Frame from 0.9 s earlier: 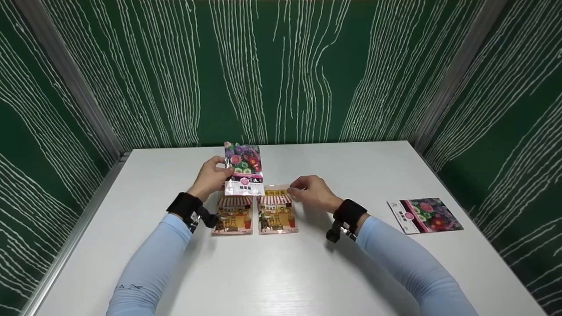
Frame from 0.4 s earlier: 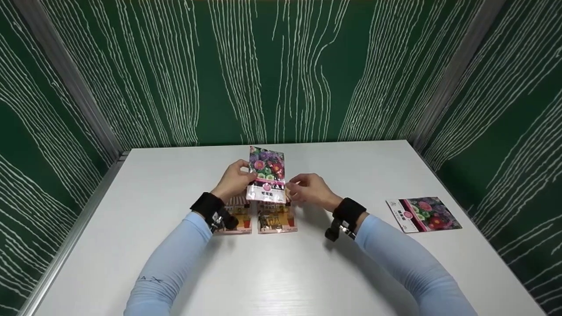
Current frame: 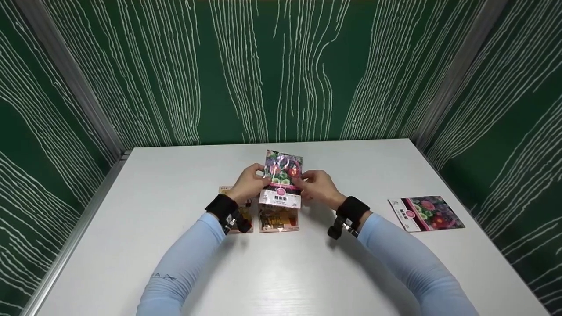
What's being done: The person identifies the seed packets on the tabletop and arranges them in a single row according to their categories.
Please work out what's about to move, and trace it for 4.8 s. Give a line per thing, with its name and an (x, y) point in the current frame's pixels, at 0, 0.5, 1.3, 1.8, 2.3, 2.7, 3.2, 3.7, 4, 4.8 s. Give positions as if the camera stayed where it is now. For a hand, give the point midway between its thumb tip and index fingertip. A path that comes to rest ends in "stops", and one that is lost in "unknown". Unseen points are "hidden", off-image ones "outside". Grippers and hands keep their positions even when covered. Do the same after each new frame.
purple and pink flower seed packet: (282, 179) (303, 188) (319, 200) stops
left hand: (281, 174) (299, 180) (318, 199) (319, 205) (322, 205) (327, 204) (333, 207) (335, 212) (338, 214) (342, 213)
right hand: (306, 180) (326, 185) (339, 194) (343, 197) (343, 195) (348, 191) (369, 181) (407, 186) (431, 192) (446, 204)

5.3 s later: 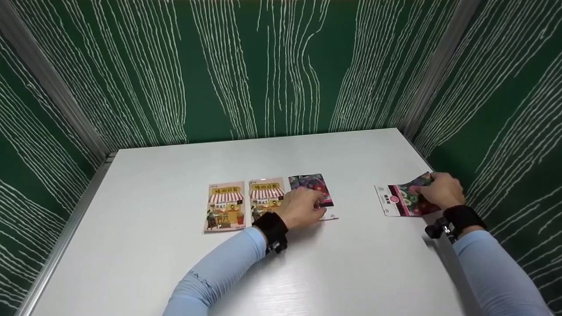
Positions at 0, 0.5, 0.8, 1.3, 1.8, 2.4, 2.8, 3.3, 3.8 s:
purple and pink flower seed packet: (409, 197) (403, 192) (395, 191) (379, 199) (372, 207) (364, 199) (361, 189) stops
left hand: (335, 204) (339, 201) (342, 198) (348, 193) (360, 198) (357, 192) (354, 185) (358, 192) (356, 191)
right hand: (434, 181) (427, 175) (415, 174) (392, 177) (376, 185) (373, 176) (379, 174) (382, 176) (380, 179)

